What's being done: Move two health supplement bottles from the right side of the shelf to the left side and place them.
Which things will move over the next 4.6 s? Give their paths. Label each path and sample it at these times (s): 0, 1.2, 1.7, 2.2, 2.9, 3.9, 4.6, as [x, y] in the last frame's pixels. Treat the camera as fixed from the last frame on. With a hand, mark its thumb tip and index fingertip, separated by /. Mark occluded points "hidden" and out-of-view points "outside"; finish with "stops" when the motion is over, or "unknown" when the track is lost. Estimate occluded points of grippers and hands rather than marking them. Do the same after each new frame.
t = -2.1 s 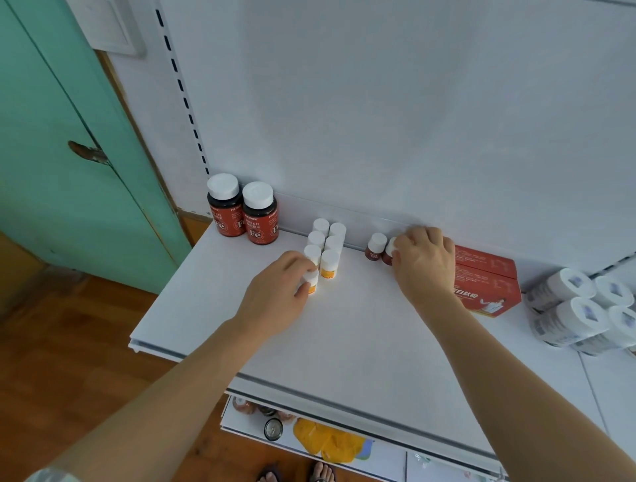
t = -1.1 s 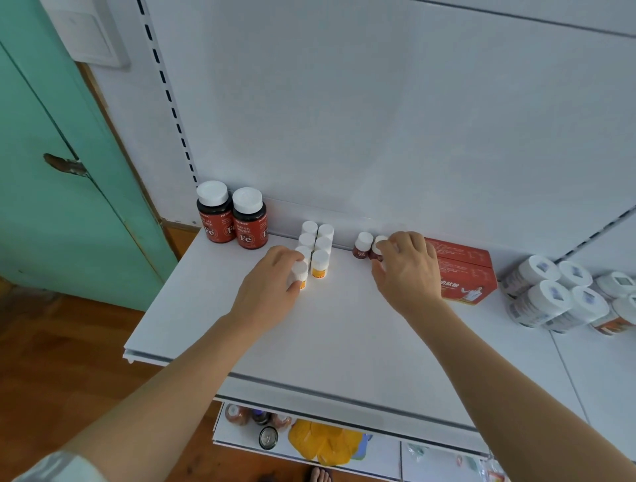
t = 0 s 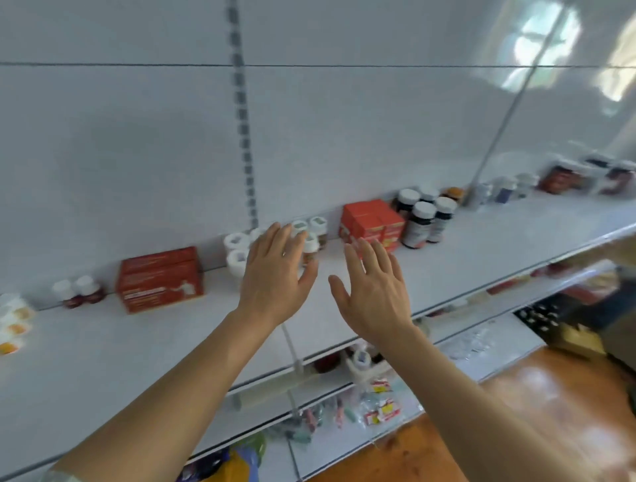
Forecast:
tiny dark red bottle with white cap: hidden [609, 189] [609, 189] [609, 189] [608, 184] outside [620, 222]
left hand: [312, 259]/[301, 236] outside outside [635, 185]/[626, 180] [609, 192]/[611, 187] outside [622, 215]/[618, 208]
right hand: [335, 275]/[351, 248] outside outside outside outside outside outside/[629, 199]

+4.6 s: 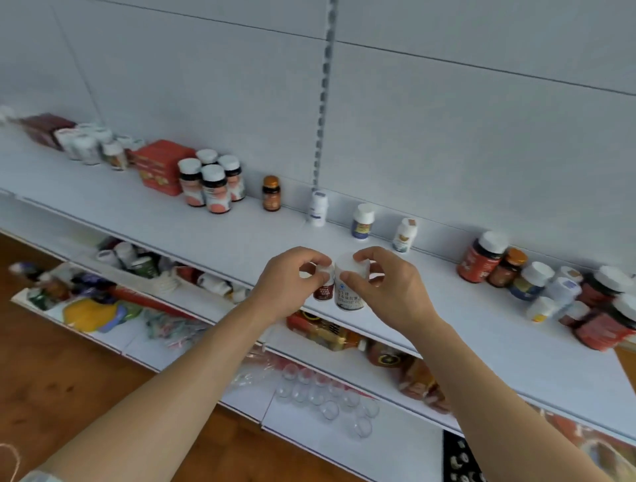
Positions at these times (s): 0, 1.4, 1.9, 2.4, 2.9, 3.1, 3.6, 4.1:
tiny dark red bottle with white cap: [324, 283] [25, 174] [3, 150] [20, 145] [8, 140] [5, 139] outside [2, 121]
wide white supplement bottle: [350, 283] [55, 169] [44, 146] [55, 153] [59, 155] [52, 151] stops
left hand: [326, 273]/[330, 262] [22, 167]/[26, 156] [3, 144]/[7, 137] [16, 138]/[24, 133] [4, 132]/[14, 128] [2, 132]/[11, 127] outside outside
right hand: [345, 273]/[355, 260] [35, 159]/[53, 151] [29, 139]/[43, 131] [41, 148]/[51, 142] [46, 155]/[51, 144] [39, 145]/[48, 135] outside/[9, 117] outside

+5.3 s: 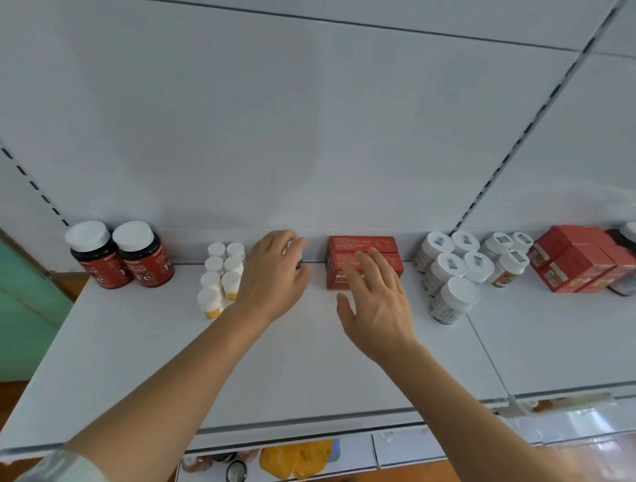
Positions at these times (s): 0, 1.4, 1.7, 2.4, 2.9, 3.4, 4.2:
left hand: [300, 263]/[299, 249] outside outside outside outside outside outside
right hand: [346, 295]/[352, 269] outside outside outside outside outside outside

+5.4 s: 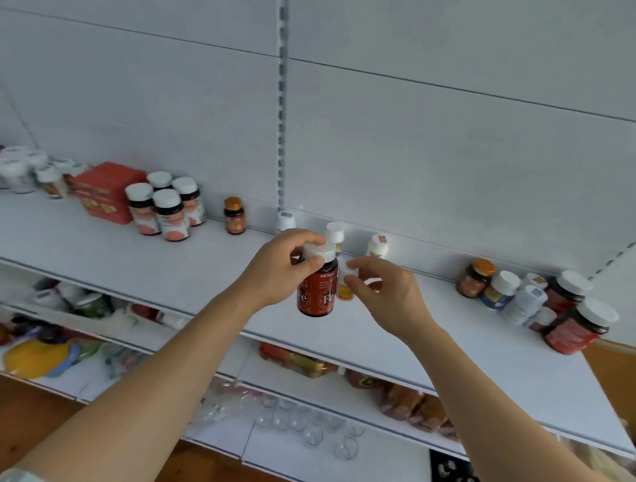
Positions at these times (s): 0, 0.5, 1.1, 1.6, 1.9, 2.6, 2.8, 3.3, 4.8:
red Fe supplement bottle: [317, 280] [157, 259] [34, 222] outside outside outside outside outside outside
small white bottle with yellow label: [346, 283] [202, 259] [78, 216] outside outside outside outside outside outside
left hand: [319, 257]/[325, 240] [148, 241]/[152, 220] [21, 205]/[22, 187] outside outside outside outside outside outside
right hand: [350, 278]/[348, 268] [198, 255]/[197, 244] [73, 214]/[69, 202] outside outside outside outside outside outside

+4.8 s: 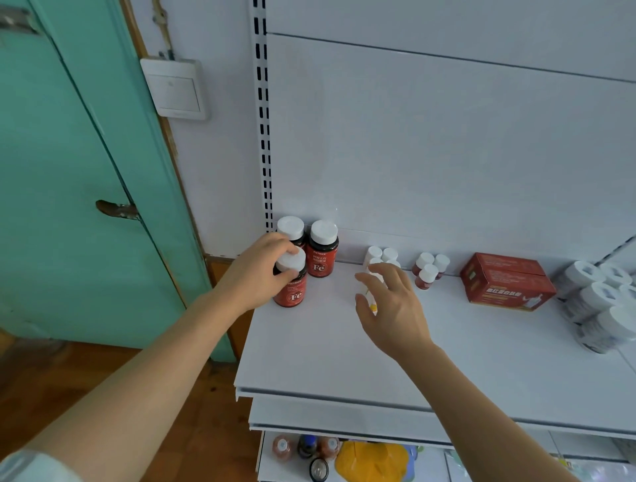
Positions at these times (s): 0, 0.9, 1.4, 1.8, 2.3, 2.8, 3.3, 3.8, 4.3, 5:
left hand: [295, 270]/[295, 248] [309, 262]/[310, 236] [476, 291]/[465, 264] outside outside outside outside outside outside outside
right hand: [364, 295]/[362, 276] [375, 298]/[385, 281] [523, 337]/[532, 313] outside outside outside outside outside outside outside

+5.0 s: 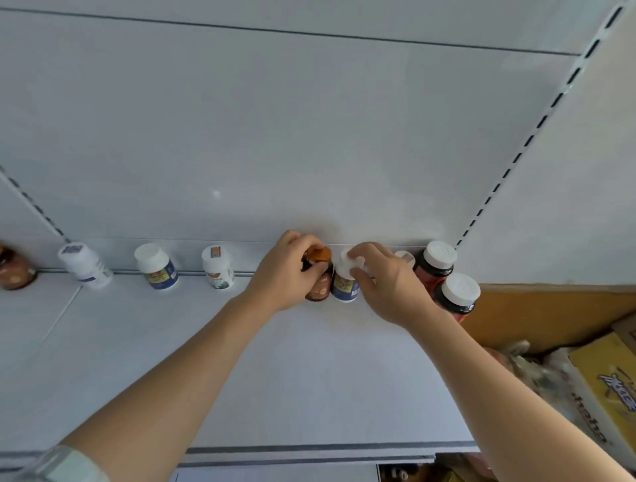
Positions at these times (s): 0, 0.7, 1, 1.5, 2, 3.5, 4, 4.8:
amber bottle with orange cap: [318, 273] [151, 329] [93, 331] [113, 302] [121, 296] [93, 307] outside outside
white bottle with blue and yellow label: [347, 276] [181, 334] [136, 327] [172, 276] [182, 270] [183, 262] stops
left hand: [323, 265]/[321, 250] [139, 317]/[139, 295] [73, 319]/[75, 298] [101, 290]/[101, 273] [108, 286]/[110, 269] [70, 287]/[74, 273] outside outside
right hand: [357, 271]/[353, 257] [174, 328]/[172, 309] [129, 319]/[129, 300] [175, 272]/[170, 256] [189, 272]/[182, 258] [142, 287]/[146, 276] [14, 342]/[35, 315] outside

